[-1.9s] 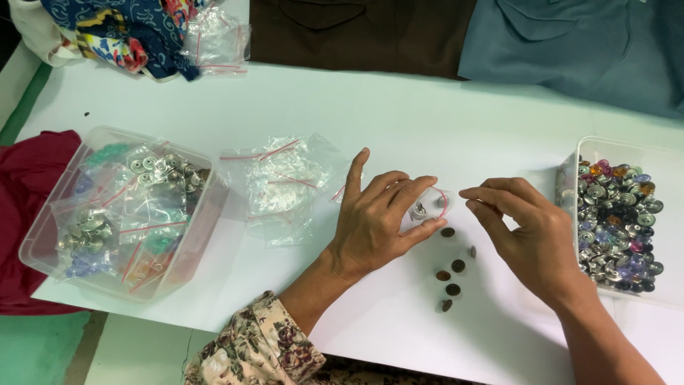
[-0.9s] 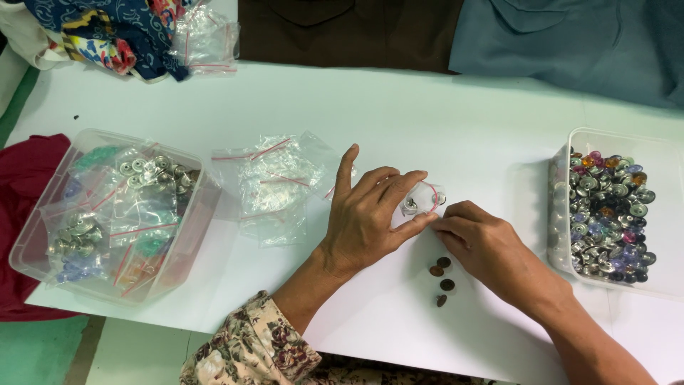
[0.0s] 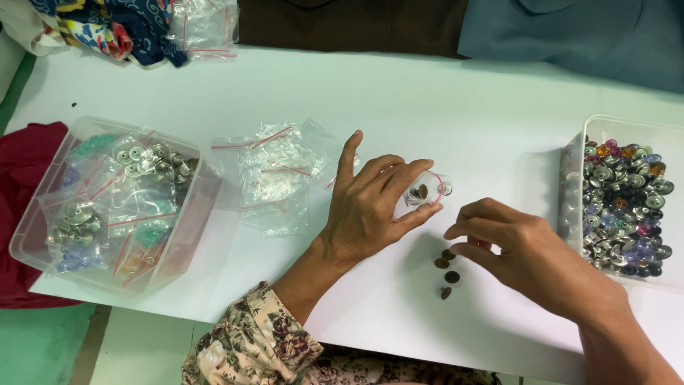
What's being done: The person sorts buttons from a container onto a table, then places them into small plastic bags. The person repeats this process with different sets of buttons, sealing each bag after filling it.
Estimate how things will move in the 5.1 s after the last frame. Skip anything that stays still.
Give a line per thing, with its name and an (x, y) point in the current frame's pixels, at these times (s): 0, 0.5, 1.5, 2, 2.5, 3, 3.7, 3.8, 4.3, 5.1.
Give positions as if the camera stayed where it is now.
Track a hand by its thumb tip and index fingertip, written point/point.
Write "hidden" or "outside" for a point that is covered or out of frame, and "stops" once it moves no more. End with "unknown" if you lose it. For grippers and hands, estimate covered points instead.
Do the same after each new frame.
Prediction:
small zip bag with red seal: (424, 189) (425, 190) (409, 177) (417, 186) (427, 194) (407, 166) (411, 179) (419, 188) (426, 189) (432, 178)
dark brown button: (452, 277) (452, 277) (452, 277) (452, 277) (452, 277) (452, 277) (438, 274) hidden hidden hidden
dark brown button: (446, 293) (446, 293) (446, 293) (446, 293) (446, 293) (446, 293) (431, 281) hidden hidden hidden
left hand: (443, 199)/(425, 163) (442, 198)/(426, 164) (428, 199)/(414, 147) (443, 206)/(425, 161) (451, 213)/(438, 168) (427, 191)/(409, 142) (431, 203)/(415, 155) (439, 213)/(425, 161) (433, 218)/(440, 161) (427, 214)/(426, 166)
right hand: (457, 253)/(447, 241) (443, 258)/(441, 266) (467, 190)/(459, 178) (454, 193)/(452, 185) (460, 198)/(458, 187) (456, 260)/(445, 236) (432, 282)/(426, 284) (448, 257)/(441, 252) (485, 181)/(475, 160) (453, 185)/(450, 157)

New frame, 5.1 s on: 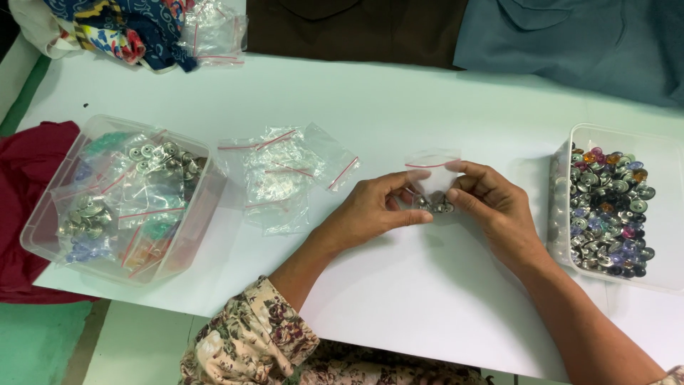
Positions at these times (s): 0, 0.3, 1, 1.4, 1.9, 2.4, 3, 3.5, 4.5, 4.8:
small zip bag with red seal: (432, 186) (434, 182) (447, 191) (448, 175) (451, 186) (456, 195) (455, 181) (450, 184) (441, 197) (442, 201)
left hand: (426, 220)/(426, 174) (428, 217)/(430, 178) (427, 202)/(426, 192) (436, 214)/(428, 197) (441, 225)/(434, 199) (440, 230)/(424, 223) (441, 208)/(436, 206) (438, 203)/(434, 195) (433, 200)/(427, 198) (437, 208)/(432, 206)
right hand: (451, 194)/(449, 166) (443, 204)/(440, 174) (443, 202)/(440, 193) (450, 197)/(444, 192) (449, 195)/(448, 203) (440, 202)/(441, 204) (449, 195)/(443, 193) (450, 191)/(445, 192) (450, 197)/(445, 196) (454, 196)/(450, 194)

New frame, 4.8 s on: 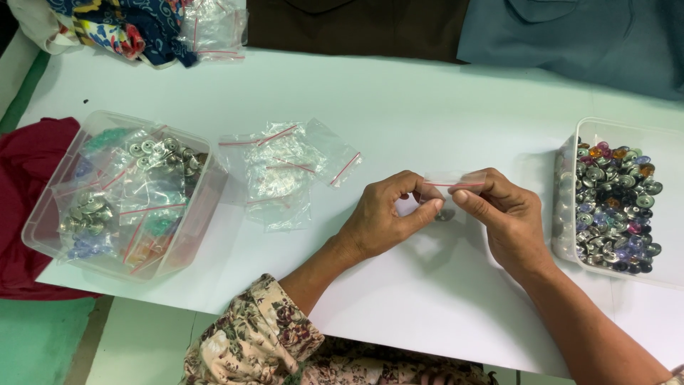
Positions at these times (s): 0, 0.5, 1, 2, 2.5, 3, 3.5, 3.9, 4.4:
small zip bag with red seal: (445, 197) (448, 193) (442, 195) (452, 201) (445, 210) (418, 216) (208, 208) (77, 185) (65, 162)
left hand: (439, 205)/(434, 202) (433, 202)/(430, 200) (431, 198)/(425, 200) (439, 211)/(435, 209) (435, 206)/(434, 205) (418, 210)/(413, 211) (199, 187)/(204, 181) (91, 189)/(82, 184) (142, 207)/(137, 192)
right hand: (456, 192)/(452, 191) (428, 213)/(427, 203) (433, 206)/(431, 211) (472, 189)/(463, 184) (454, 204)/(451, 200) (451, 201)/(450, 195) (253, 170)/(252, 158) (112, 177)/(115, 166) (190, 192)/(175, 174)

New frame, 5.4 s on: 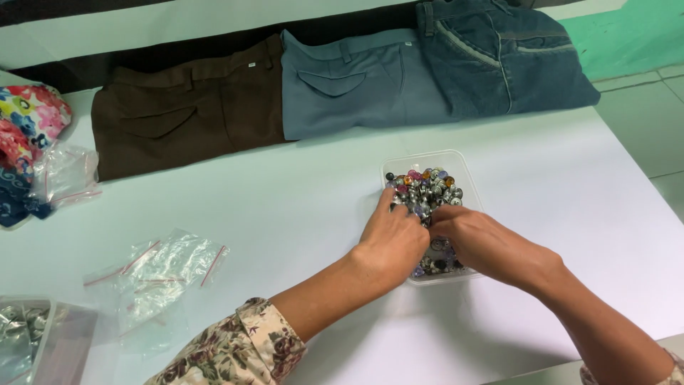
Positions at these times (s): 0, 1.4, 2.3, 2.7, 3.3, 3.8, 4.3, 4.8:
left hand: (406, 246)/(403, 249) (411, 208)/(424, 211) (419, 210)/(423, 214) (395, 210)/(397, 212) (304, 213)/(302, 219) (298, 213)/(300, 210) (383, 171)/(387, 170) (392, 175)/(392, 175)
right hand: (451, 236)/(430, 242) (465, 223)/(447, 222) (438, 221)/(440, 219) (424, 209)/(423, 207) (331, 213)/(333, 210) (332, 212)/(332, 208) (420, 160)/(415, 154) (423, 181)/(420, 181)

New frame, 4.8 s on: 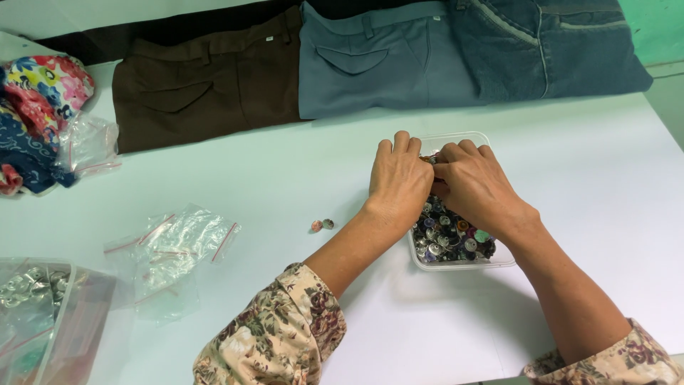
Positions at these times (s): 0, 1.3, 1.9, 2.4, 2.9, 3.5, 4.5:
left hand: (410, 182)/(410, 182) (309, 249)/(302, 257) (306, 249)/(304, 264) (322, 251)/(314, 248) (395, 200)/(405, 206) (410, 199)/(410, 196) (347, 184)/(341, 191)
right hand: (443, 189)/(439, 188) (339, 247)/(338, 239) (329, 242)/(330, 238) (332, 248)/(324, 237) (437, 201)/(433, 197) (439, 192)/(439, 187) (396, 188)/(397, 195)

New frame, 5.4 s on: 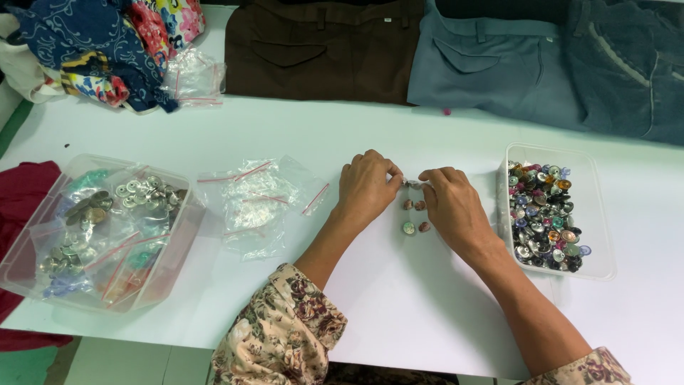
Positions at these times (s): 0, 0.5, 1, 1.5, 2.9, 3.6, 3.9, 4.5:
small magenta button: (447, 111) (421, 122) (456, 130) hidden hidden hidden hidden hidden
pale pearly button: hidden hidden hidden hidden (473, 225) (409, 253) (412, 254) hidden
left hand: (392, 177)/(393, 177) (409, 140)/(413, 129) (443, 138)/(449, 133) (491, 172)/(491, 173) (464, 225)/(466, 216) (396, 252)/(401, 244) (394, 249)/(398, 238) (506, 245)/(513, 247)
right hand: (428, 186)/(423, 180) (432, 137)/(427, 126) (465, 134)/(458, 140) (529, 185)/(523, 182) (482, 233)/(479, 216) (422, 260)/(408, 232) (423, 255)/(412, 234) (529, 255)/(526, 246)

